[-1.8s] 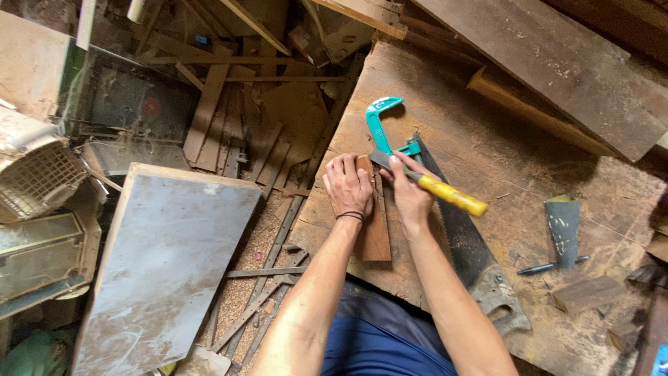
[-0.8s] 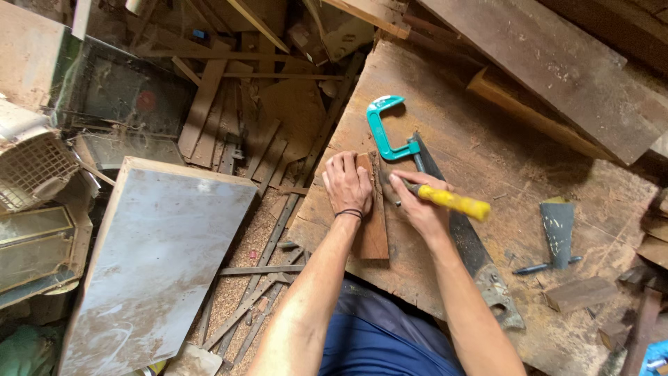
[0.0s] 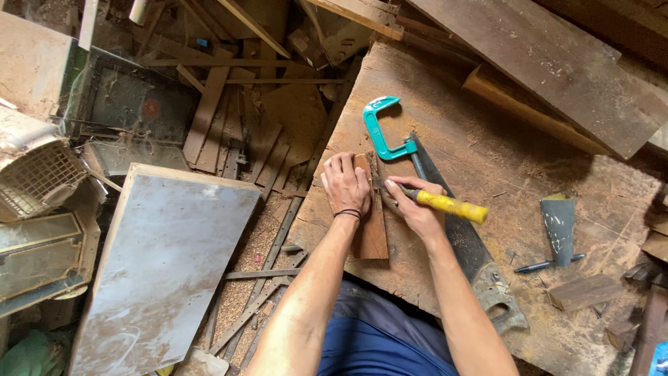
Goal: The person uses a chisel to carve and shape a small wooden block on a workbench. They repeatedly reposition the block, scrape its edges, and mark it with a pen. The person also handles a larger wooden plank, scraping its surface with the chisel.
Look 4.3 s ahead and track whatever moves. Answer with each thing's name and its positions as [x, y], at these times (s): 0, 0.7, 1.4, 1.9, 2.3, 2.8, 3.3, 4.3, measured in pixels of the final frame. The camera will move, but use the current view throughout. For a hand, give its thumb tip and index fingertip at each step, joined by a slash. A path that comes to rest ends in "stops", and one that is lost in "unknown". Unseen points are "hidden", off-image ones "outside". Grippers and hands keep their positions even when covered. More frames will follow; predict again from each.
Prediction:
yellow-handled chisel: [428, 198] [417, 203] [418, 204] [421, 212] [423, 214] [421, 219] [421, 223] [429, 221]
right hand: [388, 183]/[389, 177] [382, 186]/[383, 178] [385, 194]/[384, 189] [388, 190]/[389, 184] [388, 192]/[388, 187] [387, 201]/[388, 196] [389, 197]/[391, 190] [393, 203]/[394, 196]

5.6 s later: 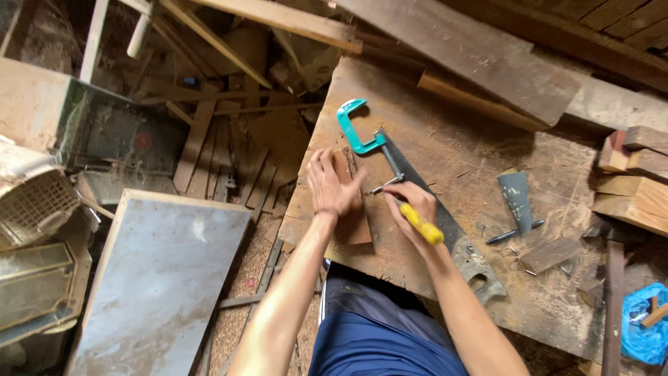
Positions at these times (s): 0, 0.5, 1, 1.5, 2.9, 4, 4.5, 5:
small reddish-brown wooden block: [353, 198] [344, 189] [350, 198] [333, 199] [335, 204] [339, 195] [339, 196] [327, 199]
yellow-handled chisel: [411, 215] [456, 215] [427, 207] [381, 205] [362, 215] [451, 200] [448, 194] [439, 188]
left hand: [364, 172]/[328, 149] [356, 200]/[307, 165] [331, 196]/[352, 198] [324, 233]/[301, 202] [337, 232]/[311, 203] [350, 156]/[325, 133] [338, 173]/[318, 162] [343, 214]/[309, 201]
right hand: [387, 193]/[385, 186] [427, 191]/[426, 188] [392, 193]/[391, 195] [362, 195]/[360, 189] [364, 230]/[373, 234] [447, 211]/[457, 211] [445, 202]/[454, 203] [441, 206]/[450, 195]

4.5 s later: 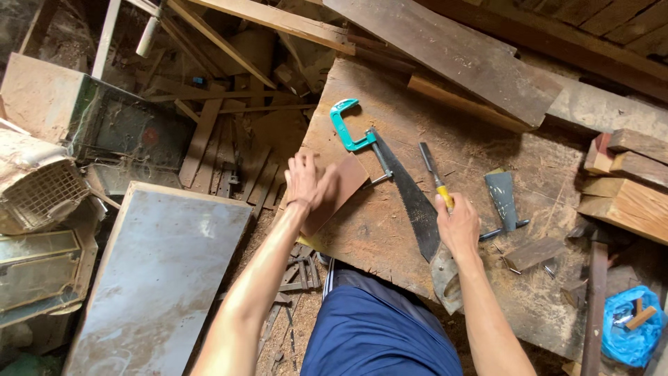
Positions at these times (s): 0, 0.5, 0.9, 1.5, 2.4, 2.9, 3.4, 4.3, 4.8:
yellow-handled chisel: [440, 188] [430, 182] [429, 176] stops
dark pen: [503, 230] [503, 230] [508, 226] [523, 230] [354, 187] [351, 153] [351, 208] [370, 202] [356, 201]
left hand: [335, 167]/[317, 156] [339, 206]/[307, 193] [355, 184]/[339, 168] [473, 230]/[470, 225] [370, 188]/[378, 198] [350, 170]/[350, 189] [324, 176]/[315, 195] [318, 173]/[303, 143] [317, 175]/[301, 145]
right hand: [438, 197]/[447, 198] [434, 201]/[444, 190] [488, 225]/[500, 235] [500, 241]/[522, 230] [402, 172]/[389, 151] [346, 189]/[353, 175] [348, 192]/[348, 196] [351, 204]/[372, 205] [346, 206]/[357, 203]

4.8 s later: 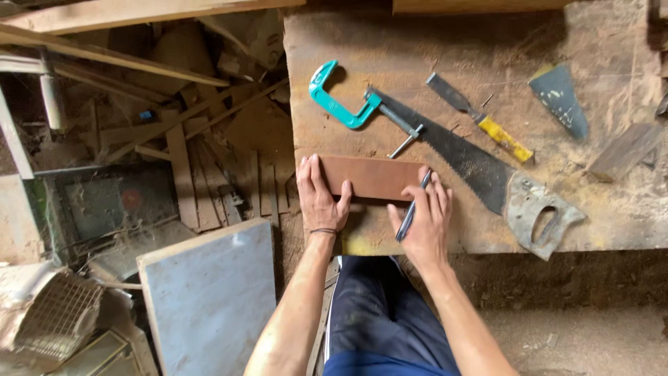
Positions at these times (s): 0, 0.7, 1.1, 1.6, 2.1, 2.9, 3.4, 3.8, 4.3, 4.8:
dark pen: [413, 206] [397, 212] [388, 206] [392, 204] [389, 186] [385, 212] [366, 205] [364, 231] [384, 198] [384, 190]
right hand: [396, 205]/[410, 198] [370, 193]/[381, 191] [364, 189]/[374, 185] [370, 185]/[378, 183] [365, 169]/[377, 170] [368, 189]/[378, 193] [346, 180]/[354, 185] [344, 209]/[352, 215] [363, 177]/[371, 181] [363, 165]/[375, 174]

